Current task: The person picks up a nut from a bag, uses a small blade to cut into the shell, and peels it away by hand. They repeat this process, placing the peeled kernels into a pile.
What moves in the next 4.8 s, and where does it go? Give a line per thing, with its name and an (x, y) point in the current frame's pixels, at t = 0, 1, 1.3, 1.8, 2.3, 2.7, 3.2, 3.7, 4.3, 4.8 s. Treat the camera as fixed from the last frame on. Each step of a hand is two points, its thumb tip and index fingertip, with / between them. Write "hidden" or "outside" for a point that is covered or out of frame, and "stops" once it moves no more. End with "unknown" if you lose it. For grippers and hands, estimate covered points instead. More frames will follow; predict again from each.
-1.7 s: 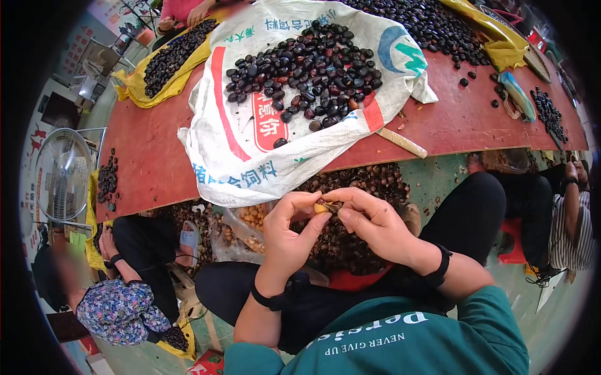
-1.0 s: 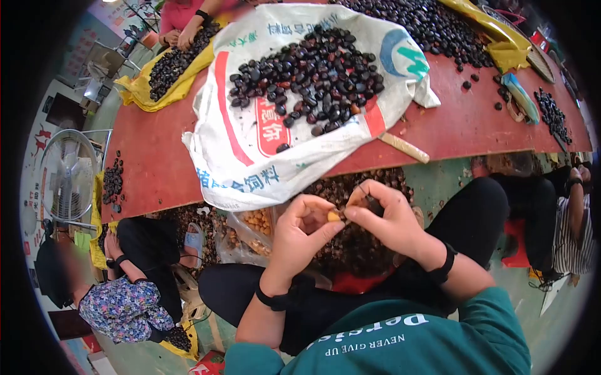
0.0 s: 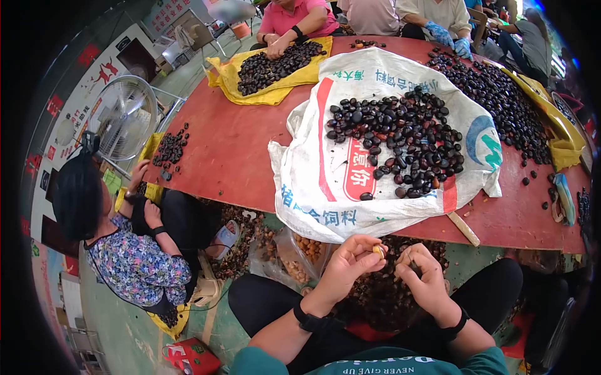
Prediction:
small dark-handled blade: (414, 267) (400, 261) (399, 261) (399, 262) (398, 262) (399, 262) (419, 250) (427, 268) (429, 269) (424, 269)
dark nut with yellow kernel: (378, 250) (388, 251) (388, 251) (387, 252) (389, 255) (388, 258) (403, 272) (395, 260) (395, 261) (343, 252)
left hand: (374, 255)/(377, 241) (389, 260)/(386, 245) (389, 260)/(385, 245) (388, 258)/(382, 248) (389, 261)/(384, 253) (387, 262)/(384, 255) (402, 276)/(399, 266) (395, 266)/(394, 253) (391, 264)/(392, 251) (333, 249)/(343, 252)
right hand: (397, 268)/(401, 267) (401, 271)/(395, 246) (401, 271)/(395, 245) (398, 267)/(393, 247) (400, 269)/(399, 248) (399, 269)/(399, 249) (425, 255)/(416, 239) (412, 268)/(417, 263) (420, 268)/(423, 262) (410, 269)/(415, 265)

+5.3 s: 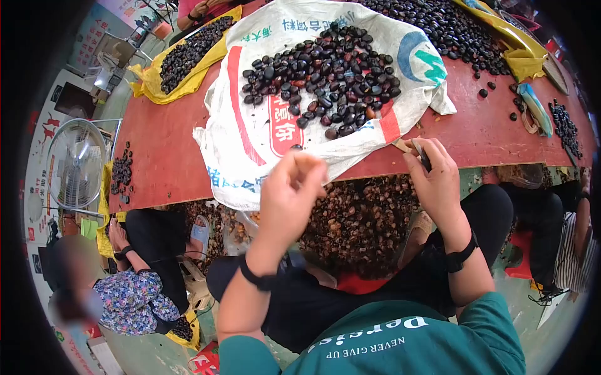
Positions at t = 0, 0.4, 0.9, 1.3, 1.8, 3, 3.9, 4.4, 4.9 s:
small dark-handled blade: (423, 157) (421, 154) (410, 171) (404, 176) (393, 182) (374, 198) (362, 202) (356, 207) (364, 209)
knife with pale wooden handle: (406, 147) (414, 153) (396, 168) (394, 172) (386, 179) (411, 165) stops
dark nut with yellow kernel: (302, 123) (298, 122) (365, 164) (363, 164) (364, 166) (346, 187) (346, 196) (337, 203) (364, 249)
left hand: (322, 169)/(317, 164) (305, 127)/(298, 116) (366, 171)/(366, 154) (366, 170)/(369, 156) (364, 169)/(365, 158) (350, 198)/(341, 176) (351, 206)/(338, 191) (343, 211)/(331, 200) (366, 255)/(361, 246)
right hand: (407, 155)/(412, 146) (415, 161)/(423, 150) (400, 175)/(401, 164) (396, 181)/(396, 165) (389, 185)/(387, 168) (379, 209)/(368, 176) (364, 209)/(355, 183) (359, 214)/(348, 192) (377, 175)/(368, 152)

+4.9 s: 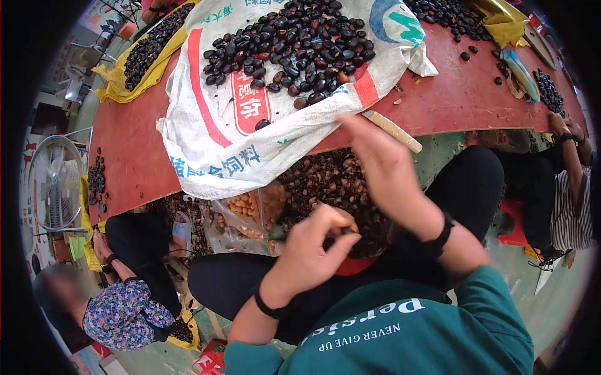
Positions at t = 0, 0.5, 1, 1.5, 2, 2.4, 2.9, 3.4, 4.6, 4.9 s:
small dark-handled blade: (345, 182) (355, 184) (323, 187) (330, 185) (350, 149) (333, 192) (336, 189) (342, 162) (328, 195) (327, 191)
dark nut with yellow kernel: (350, 228) (305, 189) (302, 180) (304, 179) (353, 208) (308, 185) (314, 188) (348, 232) (304, 185) (306, 186)
left hand: (352, 234)/(346, 225) (299, 193)/(297, 171) (305, 188)/(296, 168) (308, 189)/(294, 168) (356, 215)/(346, 200) (313, 195)/(296, 174) (319, 199)/(302, 181) (349, 241)/(344, 232) (307, 192)/(293, 179) (309, 194)/(295, 181)
right hand: (356, 142)/(344, 117) (335, 194)/(339, 188) (331, 196)/(310, 163) (334, 196)/(316, 163) (353, 158)/(339, 133) (338, 203)/(319, 170) (338, 199)/(319, 171) (345, 170)/(331, 148) (334, 202)/(315, 170) (334, 202)/(316, 170)

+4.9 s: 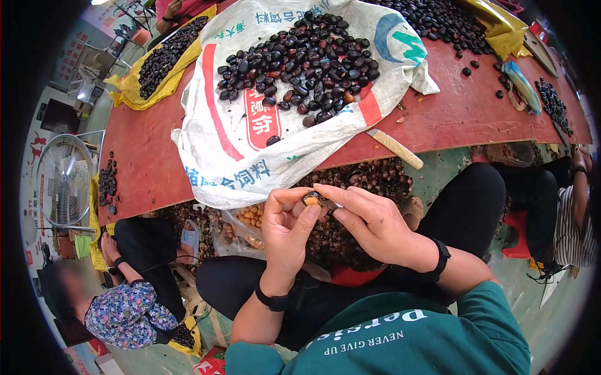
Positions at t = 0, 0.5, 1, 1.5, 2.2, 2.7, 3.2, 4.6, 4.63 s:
small dark-handled blade: (331, 204) (331, 207) (333, 206) (329, 204) (341, 192) (334, 207) (342, 188) (340, 196) (341, 195)
dark nut with yellow kernel: (312, 199) (309, 199) (310, 199) (314, 200) (313, 204) (325, 215) (320, 222) (320, 200) (320, 199)
left hand: (315, 207)/(302, 194) (313, 208)/(299, 195) (316, 210)/(299, 195) (321, 209)/(301, 198) (317, 216)/(306, 193) (324, 225)/(319, 208) (316, 228)/(318, 208) (318, 208)/(313, 195) (318, 207)/(313, 194)
right hand: (337, 214)/(321, 185) (337, 216)/(320, 185) (336, 215)/(320, 184) (337, 213)/(322, 187) (347, 201)/(332, 174) (342, 213)/(325, 194) (349, 195)/(336, 182) (347, 198)/(324, 185) (347, 199)/(324, 186)

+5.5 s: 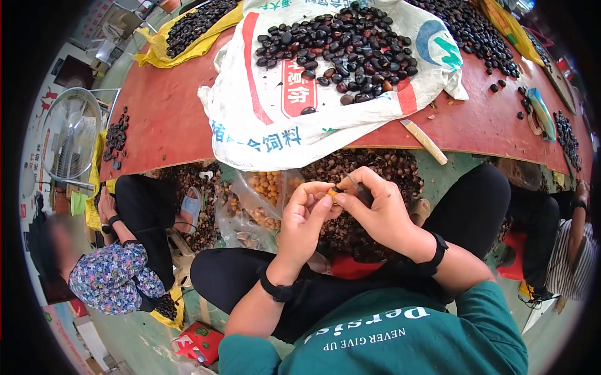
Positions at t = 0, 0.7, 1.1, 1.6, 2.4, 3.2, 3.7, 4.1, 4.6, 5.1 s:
small dark-handled blade: (362, 191) (356, 192) (354, 187) (425, 134) (427, 145) (391, 150) (395, 143) (417, 125) (377, 169) (375, 167)
knife with pale wooden handle: (424, 141) (424, 141) (424, 141) (424, 141) (413, 140) (384, 146) (387, 141) (404, 138) (423, 135) (423, 135)
dark nut with yellow kernel: (333, 192) (328, 195) (283, 182) hidden hidden hidden hidden hidden hidden hidden
dark nut with yellow kernel: (308, 111) (308, 111) (308, 111) (308, 111) (367, 128) (366, 128) (367, 128) (360, 147) (355, 158) (356, 161)
left hand: (328, 198)/(329, 185) (323, 196)/(323, 192) (271, 181)/(288, 182) (307, 131)/(307, 135) (367, 133)/(366, 118) (364, 131)/(366, 119) (368, 129)/(366, 118) (360, 152)/(355, 133) (357, 169)/(350, 147) (355, 170)/(349, 153)
right hand: (340, 199)/(345, 188) (338, 194)/(341, 188) (345, 193)/(346, 182) (417, 133)/(423, 131) (415, 150)/(417, 132) (389, 155)/(387, 128) (398, 149)/(398, 131) (420, 135)/(418, 112) (383, 178)/(368, 145) (380, 178)/(364, 149)

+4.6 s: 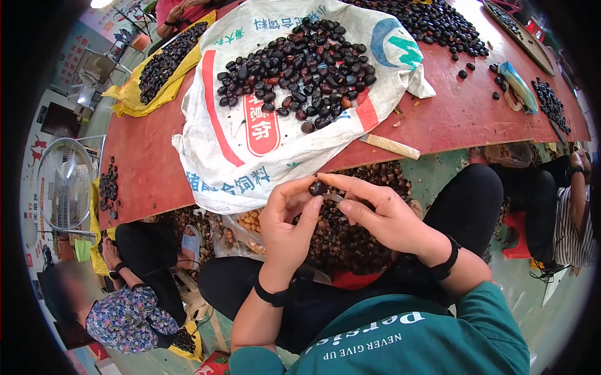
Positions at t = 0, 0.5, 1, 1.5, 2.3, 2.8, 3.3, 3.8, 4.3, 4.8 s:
small dark-handled blade: (336, 199) (336, 196) (336, 195) (333, 196) (378, 177) (406, 165) (403, 170) (396, 176) (368, 203) (339, 204)
dark nut with yellow kernel: (317, 188) (319, 190) (319, 188) (319, 190) hidden hidden hidden (348, 204) (332, 197) (318, 195)
left hand: (319, 201)/(309, 181) (319, 201)/(309, 185) (317, 200)/(308, 184) (323, 200)/(310, 189) (325, 196)/(321, 187) (321, 234)/(319, 231) (327, 208)/(324, 201) (344, 210)/(348, 195) (330, 206)/(327, 187) (322, 205)/(313, 186)
right hand: (343, 207)/(324, 176) (342, 206)/(322, 180) (342, 205)/(323, 176) (338, 204)/(321, 178) (344, 186)/(330, 166) (382, 172)/(378, 175) (385, 175)/(377, 169) (371, 180)/(374, 183) (347, 203)/(341, 185) (343, 213)/(329, 184)

